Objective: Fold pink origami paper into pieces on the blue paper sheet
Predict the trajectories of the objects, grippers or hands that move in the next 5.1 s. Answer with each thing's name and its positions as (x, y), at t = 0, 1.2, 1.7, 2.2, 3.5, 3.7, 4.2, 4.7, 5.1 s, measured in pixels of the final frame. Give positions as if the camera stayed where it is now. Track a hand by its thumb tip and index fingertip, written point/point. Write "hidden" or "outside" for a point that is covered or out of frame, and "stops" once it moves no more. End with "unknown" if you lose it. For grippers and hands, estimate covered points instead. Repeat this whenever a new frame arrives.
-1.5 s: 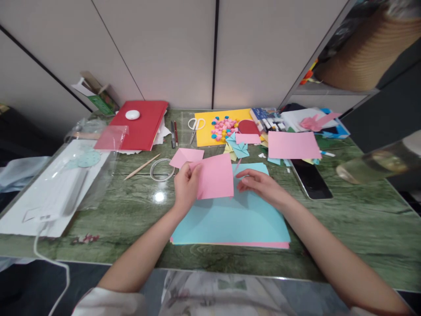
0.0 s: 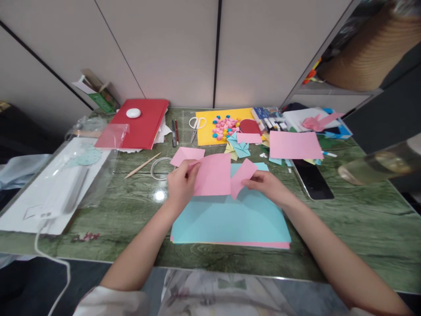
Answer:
small creased pink paper square: (213, 176) (223, 175) (221, 171) (218, 168) (216, 163) (216, 165) (234, 211) (225, 181) (216, 170)
narrow pink paper strip: (243, 178) (251, 167) (249, 164) (252, 162) (253, 158) (253, 161) (271, 120) stops
left hand: (198, 166)/(198, 165) (219, 183)/(218, 168) (218, 181)/(220, 172) (219, 182)/(218, 168) (215, 181)/(215, 166) (217, 183)/(218, 169) (221, 220)/(236, 212) (221, 196)/(227, 184) (216, 183)/(216, 166)
right hand: (242, 182)/(240, 182) (249, 173)/(248, 177) (250, 173)/(254, 178) (252, 171)/(253, 175) (251, 173)/(251, 172) (256, 170)/(258, 173) (289, 148)/(279, 148) (297, 154)/(321, 140) (312, 152)/(321, 147)

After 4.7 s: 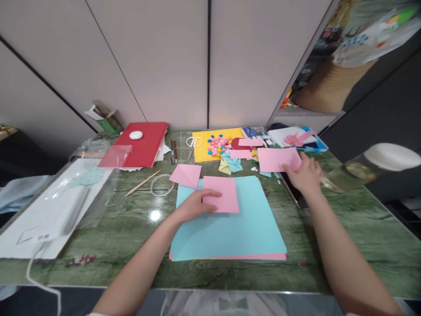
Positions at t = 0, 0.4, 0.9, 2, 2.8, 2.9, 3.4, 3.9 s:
small creased pink paper square: (220, 194) (212, 184) (189, 170) stops
large pink paper rectangle: (279, 160) (275, 162) (276, 163) (315, 136) (229, 201) (228, 200) (227, 195) (231, 191)
left hand: (217, 208)/(223, 196) (212, 196)/(211, 181) (204, 188)/(204, 177) (214, 192)/(214, 190) (216, 197)/(219, 192) stops
right hand: (283, 167)/(301, 155) (295, 165)/(302, 160) (285, 169)/(302, 160) (330, 153)/(333, 152) (250, 184)/(244, 184) (252, 183)/(244, 184) (250, 191)/(249, 193) (250, 193)/(241, 189)

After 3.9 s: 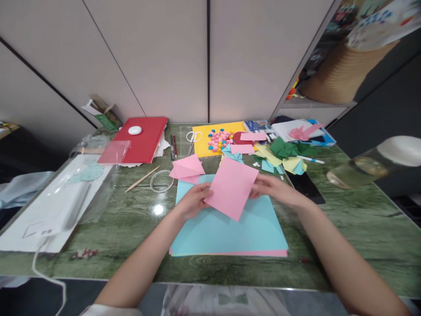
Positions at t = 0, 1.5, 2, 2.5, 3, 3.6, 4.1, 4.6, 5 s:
large pink paper rectangle: (232, 187) (227, 196) (230, 202) (231, 205) (233, 205) (236, 205) (235, 213) (231, 212) (231, 213)
left hand: (215, 192)/(218, 187) (225, 209)/(228, 192) unknown
right hand: (251, 189)/(242, 186) (246, 207)/(235, 207) (247, 208)/(247, 208) (249, 212)/(249, 213) (249, 181)/(247, 174) (244, 185)/(241, 175) (239, 204)/(226, 191) (234, 214)/(224, 195) (233, 216)/(222, 200)

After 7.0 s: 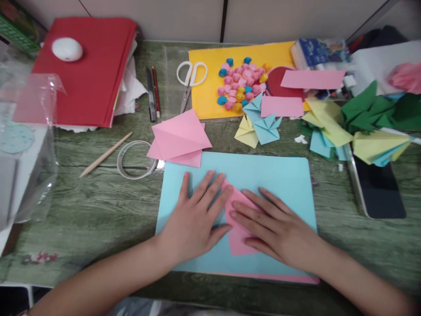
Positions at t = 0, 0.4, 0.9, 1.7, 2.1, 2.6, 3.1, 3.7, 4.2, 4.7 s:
left hand: (231, 226)/(232, 190) (231, 227)/(231, 191) (232, 227)/(231, 190) (232, 225)/(235, 196) (232, 226)/(234, 197) (238, 234)/(228, 188) (238, 243)/(238, 194) unknown

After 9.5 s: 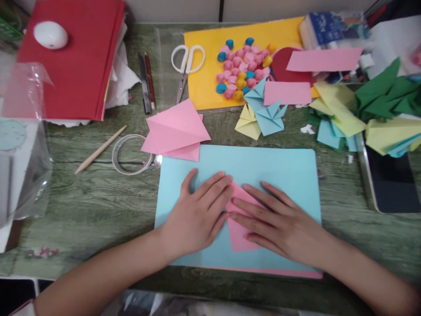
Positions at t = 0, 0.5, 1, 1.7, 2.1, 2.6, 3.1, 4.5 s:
left hand: (228, 214)/(234, 192) (231, 219)/(234, 192) (231, 221)/(234, 190) (233, 224)/(232, 190) (232, 225)/(234, 189) (232, 227)/(232, 190) (226, 201)/(229, 188) (237, 235)/(229, 183)

